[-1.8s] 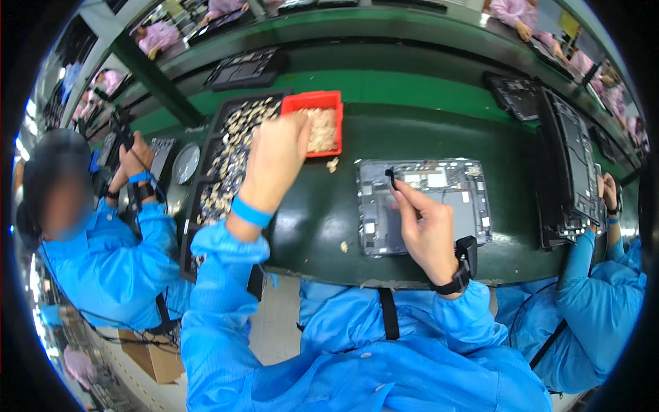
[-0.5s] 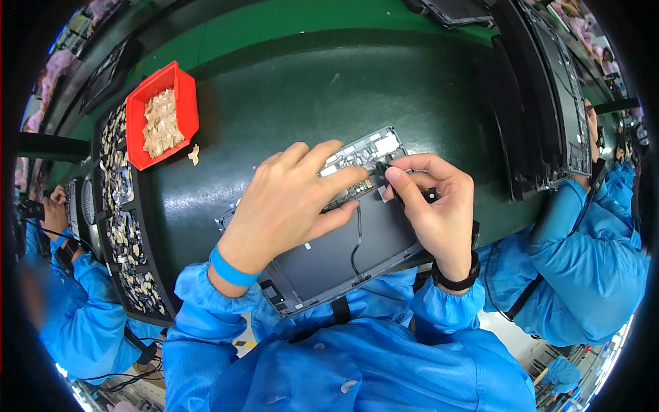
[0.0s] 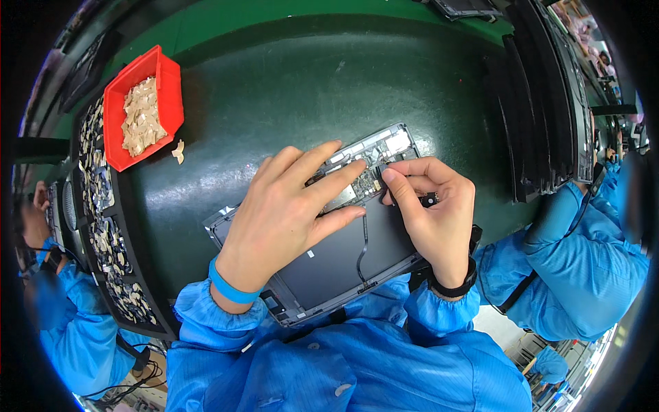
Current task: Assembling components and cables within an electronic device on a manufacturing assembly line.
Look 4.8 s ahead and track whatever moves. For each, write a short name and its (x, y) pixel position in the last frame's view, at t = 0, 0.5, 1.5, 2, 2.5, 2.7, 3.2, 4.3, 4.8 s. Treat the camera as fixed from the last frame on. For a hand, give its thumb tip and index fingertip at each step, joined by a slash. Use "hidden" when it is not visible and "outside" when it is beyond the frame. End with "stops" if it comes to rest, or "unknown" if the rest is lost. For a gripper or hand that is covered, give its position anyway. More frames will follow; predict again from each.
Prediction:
open gray tablet chassis on foam pad: (324, 229) (330, 220) (330, 220) (330, 220) (330, 220) (330, 220) (330, 220) outside (100, 32)
open gray tablet chassis on foam pad: (465, 8) (465, 8) (465, 8) (465, 8) (465, 8) (465, 8) (465, 8) (465, 8) outside
black flex cable: (384, 179) (383, 180) (382, 185) (418, 192) hidden hidden hidden hidden hidden
left hand: (351, 214)/(355, 166) (355, 215)/(358, 165) (352, 208)/(365, 178) (404, 211)/(408, 188) (401, 203)/(410, 190) (401, 200)/(411, 189) (404, 200)/(412, 190) (314, 271)/(310, 239) (319, 279)/(318, 253)
right hand: (388, 174)/(390, 165) (389, 173)/(390, 170) (386, 171)/(386, 174) (427, 168)/(411, 164) (429, 143)/(431, 162) (425, 146)/(430, 163) (423, 149)/(429, 165) outside outside

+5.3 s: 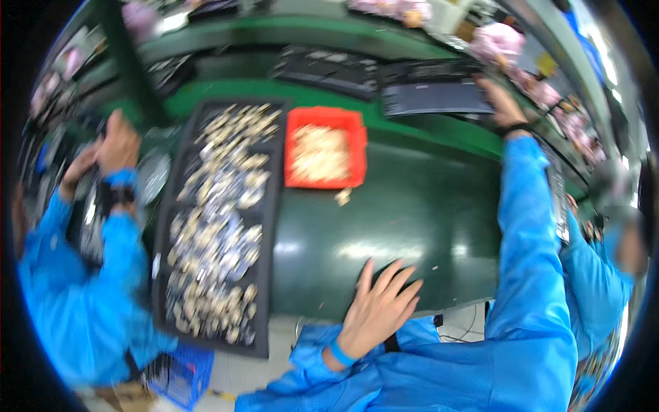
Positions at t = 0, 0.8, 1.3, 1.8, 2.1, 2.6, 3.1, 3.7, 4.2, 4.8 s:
open gray tablet chassis on foam pad: (435, 90) (412, 244) stops
black flex cable: hidden hidden (197, 172) (417, 240) (426, 262) (414, 237) (420, 191) (429, 242) (421, 256) (408, 187)
left hand: (415, 301)/(418, 284) (202, 187)/(185, 181) (195, 171)/(188, 165) (412, 262)/(416, 246) (428, 266)/(428, 248) (372, 207)/(373, 192) (419, 217)/(420, 208) (426, 252)/(430, 235) (416, 261)/(422, 244) (388, 191)/(370, 186)
right hand: (479, 84)/(474, 81) (473, 202)/(478, 183) (422, 238)/(414, 230) (417, 234)/(402, 227) (428, 259)/(417, 243) (424, 246)/(409, 234) (438, 214)/(428, 186) (427, 243)/(417, 238) (422, 265)/(407, 261) (422, 214)/(420, 187)

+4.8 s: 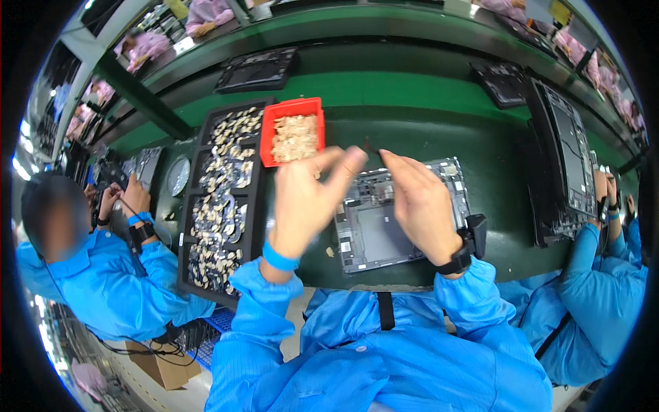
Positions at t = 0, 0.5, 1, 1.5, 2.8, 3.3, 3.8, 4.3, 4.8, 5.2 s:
open gray tablet chassis on foam pad: (402, 214) (402, 214) (397, 248) (398, 244) stops
black flex cable: (376, 152) (468, 206) (441, 217) (442, 226) hidden (442, 228) stops
left hand: (351, 159)/(341, 155) (446, 215)/(442, 191) (417, 240)/(426, 218) (413, 246)/(421, 214) (411, 246)/(419, 214) (412, 247)/(419, 214) (410, 246)/(422, 215) (409, 245)/(429, 225) unknown
right hand: (397, 180)/(387, 152) (475, 192)/(469, 178) (445, 217)/(446, 210) (442, 218)/(443, 217) unknown

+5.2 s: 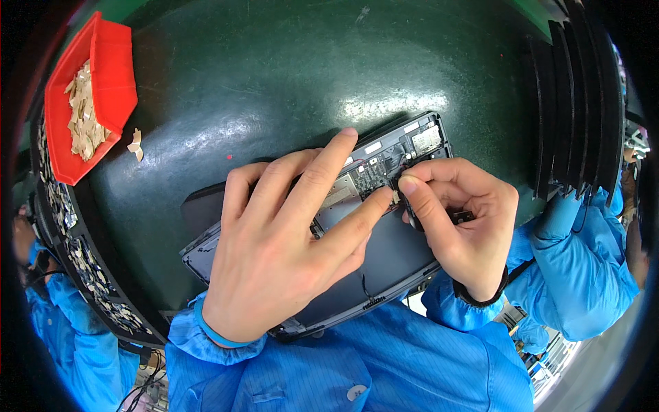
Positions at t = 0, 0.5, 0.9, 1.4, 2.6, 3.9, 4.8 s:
left hand: (347, 234)/(381, 195) (360, 212)/(378, 182) (427, 211)/(431, 196) (416, 209)/(428, 198) (409, 254)/(421, 202) (141, 328)/(150, 195) outside
right hand: (407, 181)/(408, 179) (431, 164)/(421, 154) (482, 127)/(488, 106) (450, 130)/(473, 91) (457, 164)/(461, 126) unknown

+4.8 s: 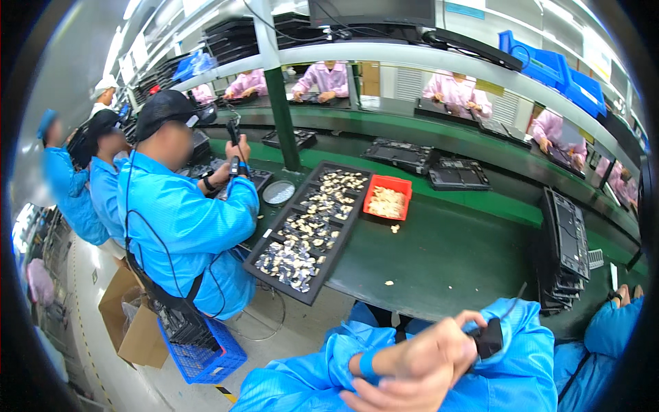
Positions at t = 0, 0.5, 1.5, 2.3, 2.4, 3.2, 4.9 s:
left hand: (448, 347)/(452, 369) (467, 238)/(444, 227) (474, 338)/(507, 257) (371, 158)/(406, 155) (392, 148)/(419, 142) (377, 96)/(399, 69) (536, 243)/(538, 228)
right hand: (385, 382)/(360, 380) (369, 336)/(339, 336) (554, 198)/(454, 321) (390, 94)/(411, 79) (429, 86)/(447, 74) (474, 89)/(483, 88) (543, 171)/(537, 157)

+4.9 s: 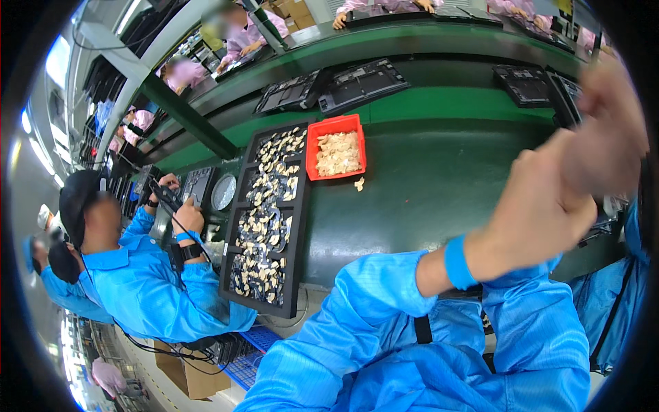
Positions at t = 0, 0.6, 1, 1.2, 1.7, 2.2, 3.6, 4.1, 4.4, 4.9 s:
left hand: (581, 197)/(582, 168) (598, 188)/(597, 135) (574, 148)/(572, 138) (568, 143)/(566, 135) (562, 130)/(562, 137) (566, 218)/(593, 163) (589, 164)/(577, 122) (546, 130)/(538, 126) (550, 125)/(542, 109) (529, 121)/(524, 119)
right hand: (591, 73)/(572, 42) (499, 53)/(520, 73) (465, 104)/(507, 110) (506, 93)/(531, 112) (456, 33)/(483, 58) (579, 33)/(581, 80) (586, 88)/(589, 93) (450, 128)/(484, 102) (535, 20)/(545, 58) (458, 87)/(465, 96)

